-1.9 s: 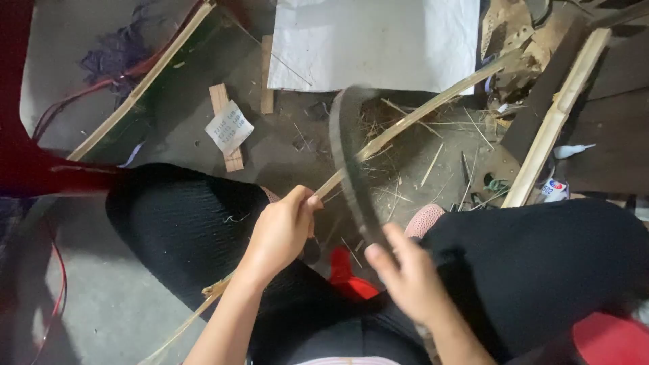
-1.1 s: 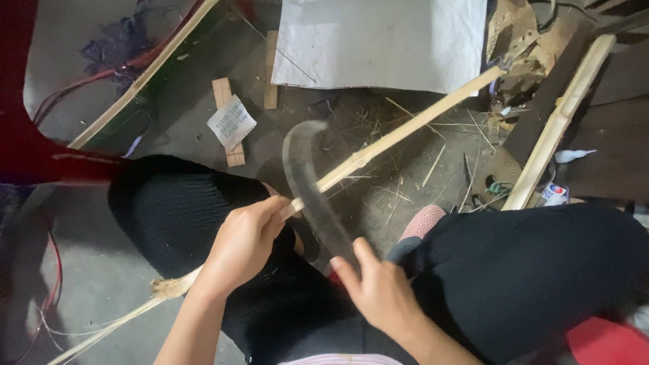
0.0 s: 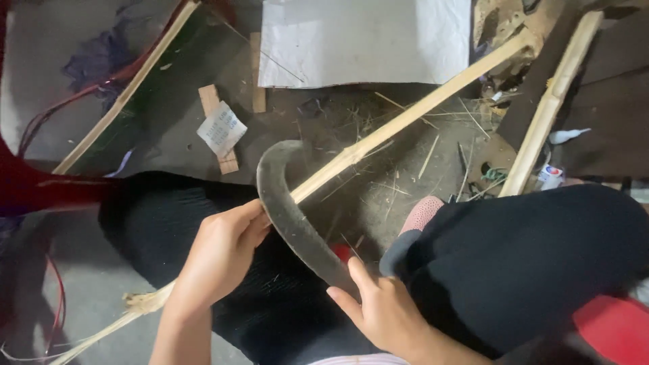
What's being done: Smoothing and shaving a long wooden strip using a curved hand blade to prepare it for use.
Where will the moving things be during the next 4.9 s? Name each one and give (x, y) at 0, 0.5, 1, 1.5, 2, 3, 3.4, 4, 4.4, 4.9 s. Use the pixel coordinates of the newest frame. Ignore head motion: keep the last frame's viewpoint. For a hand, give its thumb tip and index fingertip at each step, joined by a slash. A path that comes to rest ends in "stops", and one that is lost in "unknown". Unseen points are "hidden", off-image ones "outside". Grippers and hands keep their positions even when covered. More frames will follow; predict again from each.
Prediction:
long bamboo strip: (300, 194) (281, 215) (278, 211) (283, 207) (273, 215) (282, 226) (293, 238) (329, 196) (333, 185) (324, 188)
curved hand blade: (322, 260) (328, 251) (353, 222) (373, 214) (449, 177) (414, 198) (401, 210) (385, 214) (339, 239) (335, 240)
left hand: (265, 235)/(274, 223) (266, 234)/(283, 218) (268, 223)/(280, 222) (268, 226)/(278, 211) (246, 237)/(265, 234) (268, 245)/(276, 241) (278, 252)/(286, 234) (317, 213)/(320, 213) (310, 212)/(319, 208) (299, 218)/(310, 215)
right hand: (335, 291)/(351, 265) (340, 285)/(357, 271) (360, 258)/(374, 246) (373, 236)/(386, 230) (442, 198)/(434, 198) (419, 216)/(404, 190) (410, 222)/(386, 192) (395, 228)/(376, 204) (345, 267)/(354, 233) (339, 267)/(350, 243)

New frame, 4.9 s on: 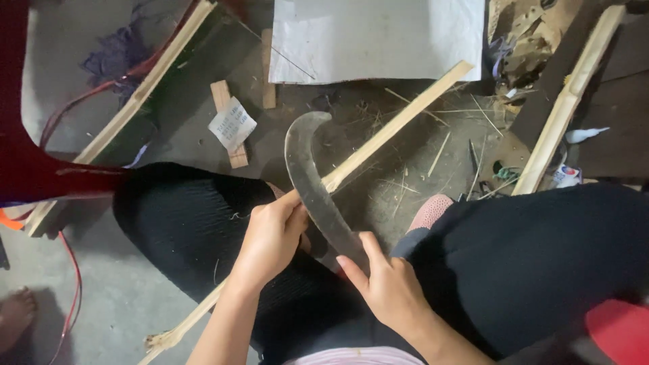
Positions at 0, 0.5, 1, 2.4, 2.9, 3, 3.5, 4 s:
long bamboo strip: (331, 182) (320, 179) (305, 203) (308, 189) (312, 171) (298, 186) (284, 185) (291, 191)
curved hand blade: (341, 235) (332, 241) (370, 208) (356, 188) (334, 217) (358, 199) (336, 221) (358, 208)
left hand: (305, 212)/(317, 210) (288, 216)/(302, 209) (297, 214)/(302, 222) (294, 204)/(305, 210) (287, 196)/(297, 202) (289, 193)/(300, 208) (281, 189)/(288, 201) (284, 196)/(292, 210)
right hand: (345, 262)/(357, 238) (338, 267)/(351, 245) (370, 235)/(385, 240) (356, 213)/(372, 215) (339, 244)/(349, 232) (356, 221)/(369, 209) (339, 245)/(356, 230) (356, 234)/(374, 226)

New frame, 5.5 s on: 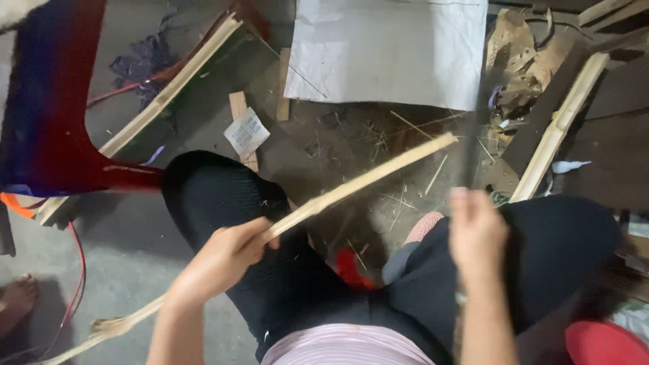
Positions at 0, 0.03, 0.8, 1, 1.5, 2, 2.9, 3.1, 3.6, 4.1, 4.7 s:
long bamboo strip: (278, 229) (272, 229) (314, 190) (307, 201) (296, 218) (300, 217) (288, 239) (249, 247) (287, 187) (307, 190) (339, 193)
curved hand blade: (471, 177) (490, 176) (330, 251) (328, 256) (351, 236) (349, 234) (410, 200) (494, 171) (432, 196) (386, 208) (389, 201)
left hand: (263, 239)/(271, 252) (255, 237)/(265, 250) (302, 204)/(320, 200) (291, 215)/(295, 230) (284, 222)/(304, 222) (292, 217)/(310, 222) (276, 242)/(294, 248) (234, 255)/(255, 254) (279, 196)/(281, 186) (295, 199)/(302, 188) (338, 201)/(333, 190)
right hand: (458, 194)/(460, 206) (474, 194)/(469, 207) (335, 279)/(353, 266) (333, 282)/(351, 270) (351, 263)/(371, 255) (351, 259)/(372, 246) (396, 217)/(415, 225) (481, 180)/(478, 204) (437, 219)/(420, 197) (385, 216)/(378, 189) (393, 205)/(382, 181)

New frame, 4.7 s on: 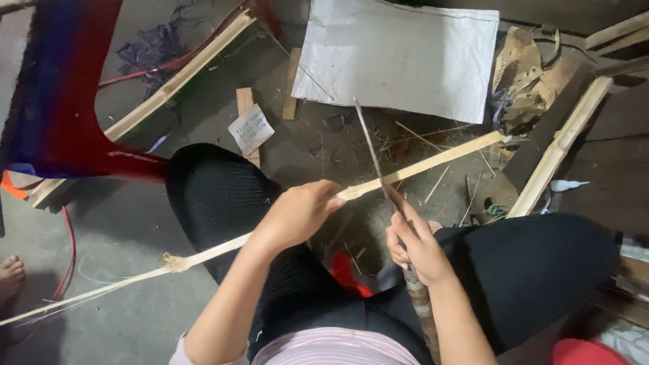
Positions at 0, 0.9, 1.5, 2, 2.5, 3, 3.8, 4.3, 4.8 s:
long bamboo strip: (343, 196) (332, 189) (335, 195) (330, 206) (298, 217) (304, 197) (341, 188) (319, 207) (311, 218)
curved hand blade: (391, 207) (337, 235) (360, 221) (378, 208) (387, 205) (363, 226) (344, 235) (373, 213) (413, 199)
left hand: (341, 203)/(337, 193) (303, 222)/(313, 202) (319, 213)/(333, 196) (315, 226)/(325, 208) (283, 239)/(290, 216) (289, 220)/(297, 195) (311, 224)/(313, 218) (305, 222)/(315, 212) (302, 236)/(308, 222)
right hand: (396, 211)/(385, 186) (340, 258)/(346, 245) (360, 244)/(367, 236) (373, 226)/(386, 215) (385, 226)/(395, 239) (370, 252)/(369, 252) (349, 258)/(362, 248) (373, 237)/(381, 234) (406, 218)/(412, 212)

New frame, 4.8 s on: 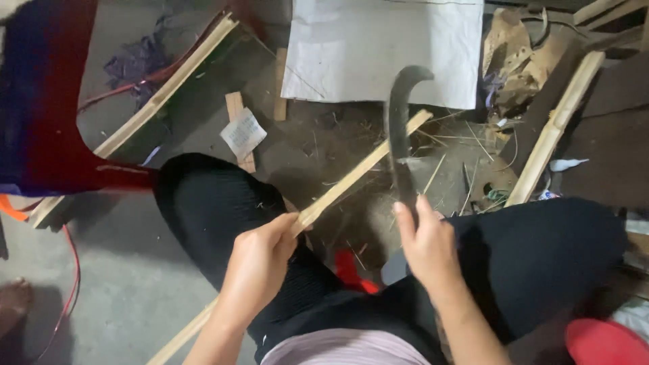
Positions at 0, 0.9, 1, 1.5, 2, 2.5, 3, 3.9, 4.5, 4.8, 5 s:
long bamboo strip: (302, 220) (224, 230) (223, 229) (219, 227) (220, 216) (267, 173) (263, 143) (242, 132) (243, 168) (276, 205) (316, 193)
curved hand blade: (406, 191) (460, 189) (445, 180) (354, 216) (370, 266) stops
left hand: (295, 239)/(300, 224) (289, 186)/(293, 164) (290, 182)/(294, 159) (283, 168)/(292, 152) (304, 190)/(307, 171) (214, 187)/(206, 183) (214, 182)/(211, 202) (207, 178)/(208, 200) (201, 204)/(197, 208) (234, 235)/(218, 200) (322, 226)/(304, 173)
right hand: (400, 211)/(406, 204) (473, 175)/(435, 176) (454, 176)/(429, 176) (363, 225)/(370, 219) (463, 135)/(473, 117) (557, 161)/(575, 162) (530, 175)/(540, 181) (468, 178)/(480, 184) (514, 169)/(521, 173) (519, 174)/(532, 169) (514, 171)/(529, 162)

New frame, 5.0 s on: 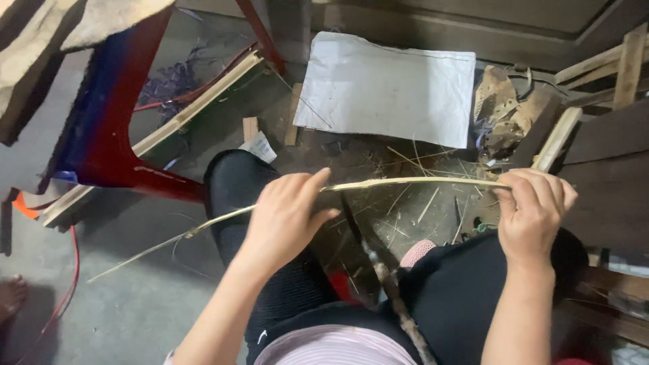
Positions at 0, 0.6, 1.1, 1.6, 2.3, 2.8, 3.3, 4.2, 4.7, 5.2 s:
long bamboo strip: (330, 189) (319, 175) (295, 167) (227, 231) (225, 250) (266, 195) (327, 195) (352, 200) (315, 213) (325, 226)
curved hand blade: (373, 258) (373, 258) (373, 258) (373, 258) (356, 229) (375, 230) (399, 216) (351, 232) (434, 205) (391, 216)
left hand: (333, 215)/(324, 168) (313, 179)/(303, 185) (293, 169)/(283, 182) (300, 205)/(291, 205) (290, 201)/(280, 196) (280, 197)/(273, 188) (325, 204)/(330, 191) (335, 222)/(332, 240) (311, 225)/(311, 242) (323, 237)/(327, 231)
right hand: (488, 182)/(500, 177) (476, 183)/(481, 187) (428, 200)/(440, 209) (447, 179)/(494, 162) (351, 228)/(366, 225) (368, 197)/(361, 198) (399, 227)/(390, 200) (353, 248)/(362, 218) (437, 215)/(428, 190) (392, 225)/(382, 194)

